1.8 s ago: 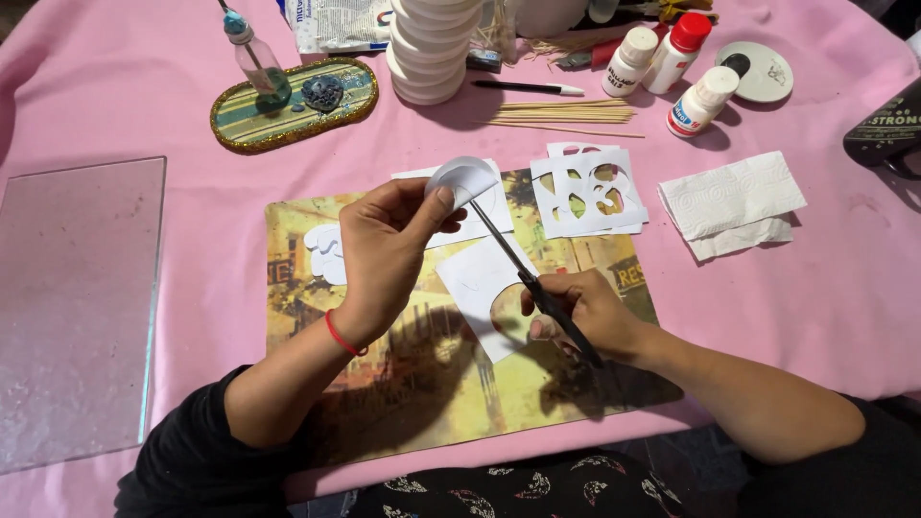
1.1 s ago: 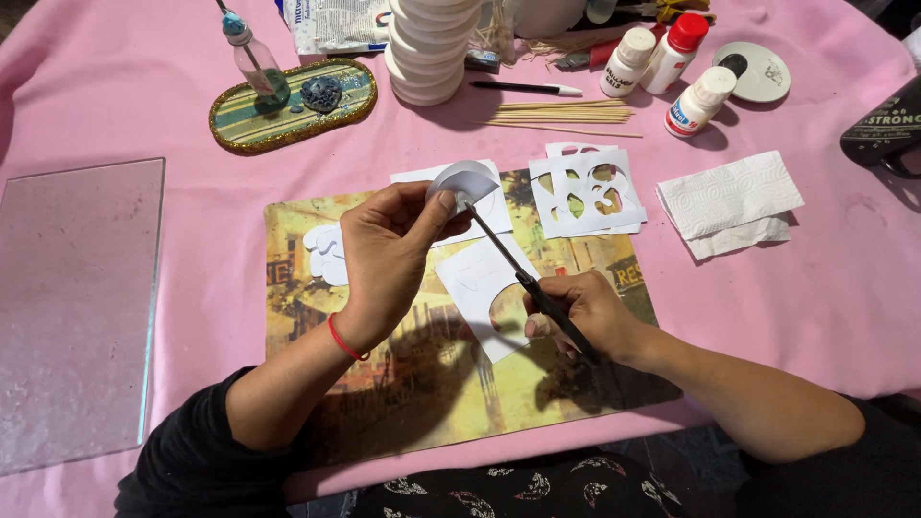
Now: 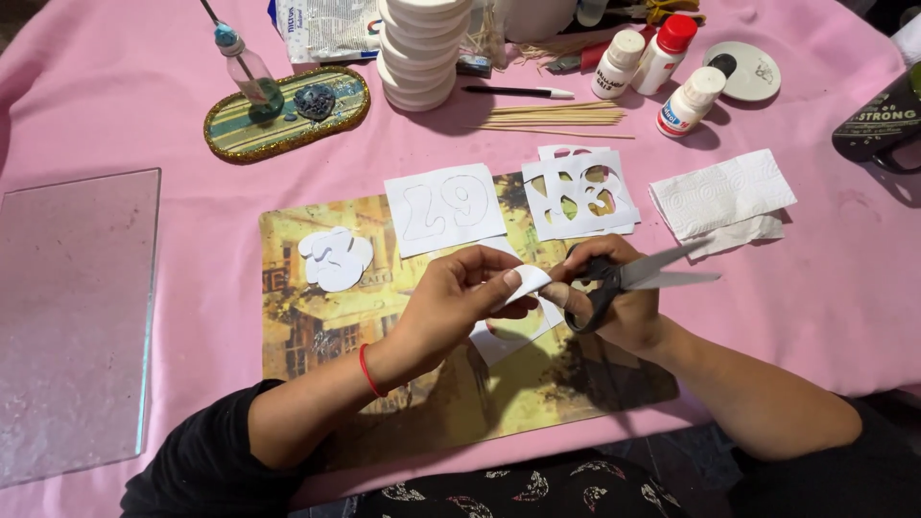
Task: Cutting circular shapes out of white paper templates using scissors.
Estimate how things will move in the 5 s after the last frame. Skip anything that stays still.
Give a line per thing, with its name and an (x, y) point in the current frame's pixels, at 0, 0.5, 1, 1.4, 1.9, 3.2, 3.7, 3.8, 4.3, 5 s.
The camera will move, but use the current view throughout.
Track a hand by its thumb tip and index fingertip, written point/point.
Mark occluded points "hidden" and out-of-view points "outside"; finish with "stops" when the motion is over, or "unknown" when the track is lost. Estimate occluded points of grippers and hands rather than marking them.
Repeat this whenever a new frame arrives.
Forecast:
black-handled scissors: (616, 278) (625, 256) (536, 293) (528, 293) (529, 292) (531, 293) (543, 301) (549, 297) (554, 290) (548, 288)
white paper circle: (524, 282) (493, 254) (454, 212) (458, 208) (461, 207) (468, 215) (459, 214) (455, 218) (459, 226) (460, 233)
left hand: (520, 275)/(522, 269) (491, 253)/(483, 236) (421, 211)/(438, 198) (432, 217)/(433, 221) (438, 219)/(440, 213) (443, 227)/(448, 228) (438, 212)/(441, 199) (442, 212)/(441, 190) (437, 204)/(450, 205) (440, 212)/(453, 208)
right hand: (545, 288)/(569, 265) (566, 274)/(573, 251) (582, 310)/(535, 355) (554, 333)/(525, 344) (534, 339)/(523, 330) (530, 344)/(522, 329) (566, 338)/(547, 338) (578, 331)/(556, 347) (597, 313)/(568, 349) (581, 324)/(564, 337)

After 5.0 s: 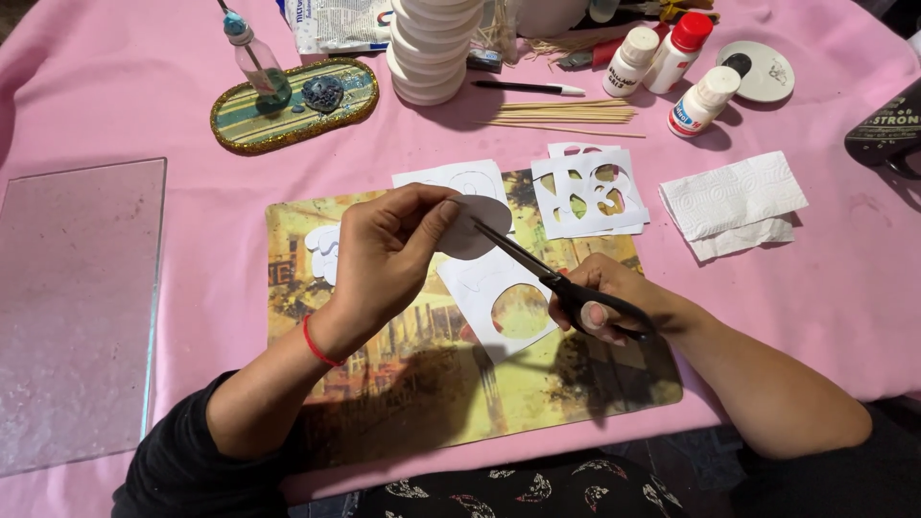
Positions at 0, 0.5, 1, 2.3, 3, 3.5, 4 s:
left hand: (452, 204)/(465, 200) (459, 203)/(471, 201) (455, 207)/(467, 207) (455, 208)/(471, 203) (461, 208)/(478, 208) (466, 210)/(482, 210) (464, 214)/(481, 216)
right hand: (590, 319)/(571, 333) (593, 315)/(571, 334) (581, 327)/(570, 330) (568, 325)/(565, 322) (567, 325)/(563, 322) (568, 329)/(571, 326) (568, 335)/(579, 331)

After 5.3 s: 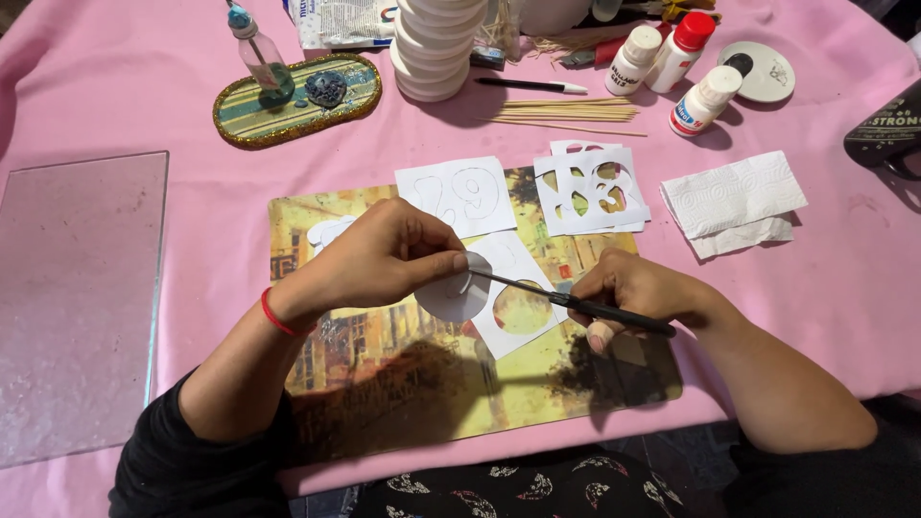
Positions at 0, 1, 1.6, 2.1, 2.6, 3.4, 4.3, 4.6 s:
black-handled scissors: (561, 299) (557, 279) stops
white paper circle: (455, 285) (465, 209) (463, 217) (467, 224) (470, 232) (478, 223) (476, 226) (476, 231)
left hand: (465, 262)/(472, 275) (479, 209)/(476, 207) (478, 224)/(475, 218) (480, 234)/(481, 221) (482, 245)/(484, 232) (506, 256)/(498, 229) (483, 228)/(488, 239) (483, 233)/(485, 245)
right hand: (580, 347)/(592, 328) (565, 328)/(558, 322) (570, 334)/(579, 327) (568, 325)/(578, 317) (566, 330)/(571, 315) (560, 336)/(569, 318) stops

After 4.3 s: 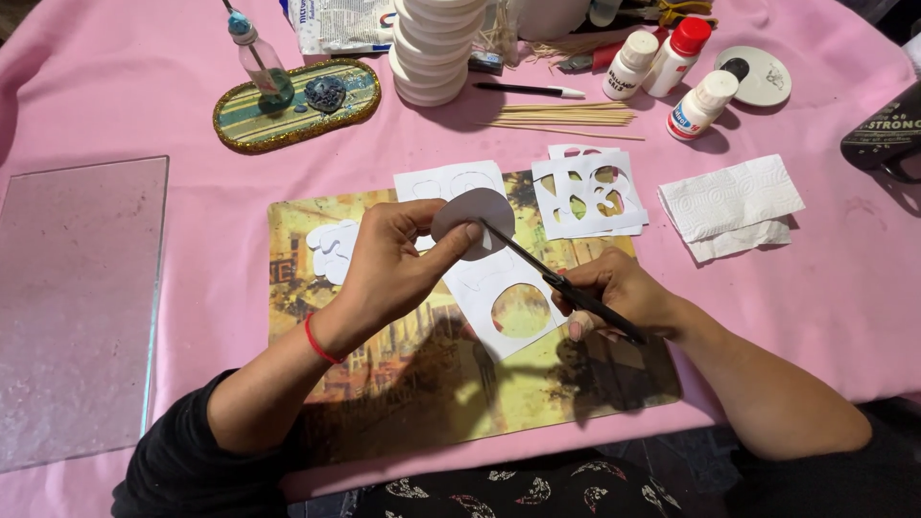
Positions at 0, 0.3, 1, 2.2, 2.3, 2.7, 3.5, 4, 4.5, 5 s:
left hand: (480, 226)/(486, 237) (480, 231)/(483, 243) (475, 214)/(483, 227) (464, 233)/(466, 247) (464, 232)/(466, 245) (465, 216)/(465, 236) (467, 214)/(464, 236) (465, 208)/(467, 229) (463, 216)/(460, 239) (493, 228)/(488, 233)

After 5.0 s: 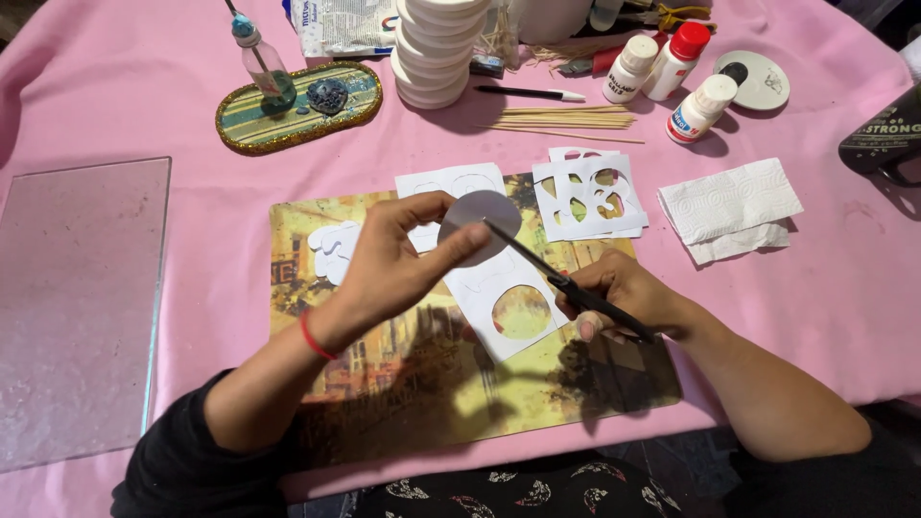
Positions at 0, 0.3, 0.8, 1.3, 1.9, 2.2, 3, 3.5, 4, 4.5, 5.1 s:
white paper circle: (479, 227) (482, 214) (478, 225) (474, 239) (479, 213) (477, 217) (479, 227) (477, 234) (477, 243) (476, 249) (485, 260)
left hand: (494, 230)/(489, 235) (486, 224)/(482, 227) (480, 226)/(477, 227) (474, 232)/(474, 235) (490, 220)/(484, 219) (483, 220)/(478, 220) (482, 230)/(477, 224) (479, 234)/(474, 236) (486, 243)/(480, 246) (483, 246)/(479, 251) (485, 260)/(482, 260)

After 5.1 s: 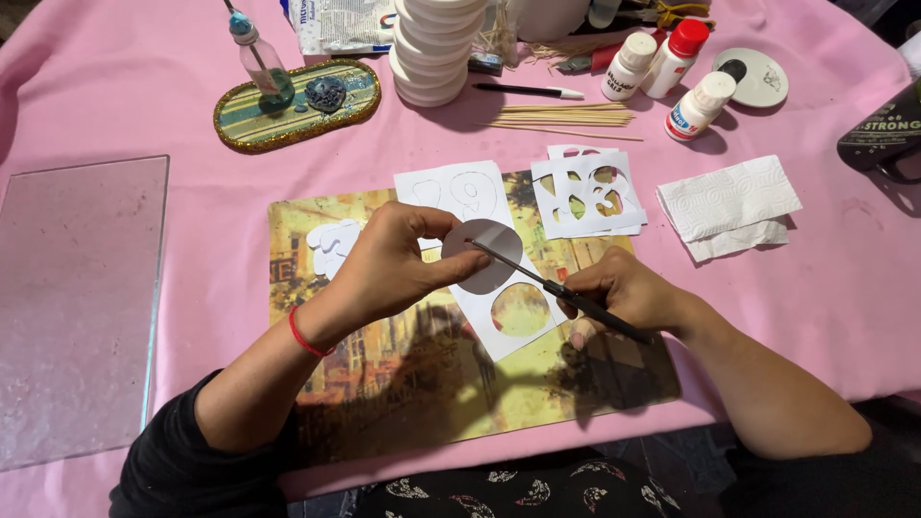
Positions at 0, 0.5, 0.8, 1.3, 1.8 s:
black-handled scissors: (554, 288) (621, 240) (608, 240) (626, 175) (647, 165)
white paper circle: (482, 256) (493, 250) (517, 268) (564, 171) (558, 166)
left hand: (483, 256)/(479, 256) (497, 262)/(494, 247) (529, 293)/(526, 257) (562, 223)/(532, 154) (548, 162)/(539, 146)
right hand: (568, 330)/(575, 311) (563, 288)/(571, 254) (546, 271)/(563, 254) (590, 182)/(611, 174) (580, 185)/(606, 176)

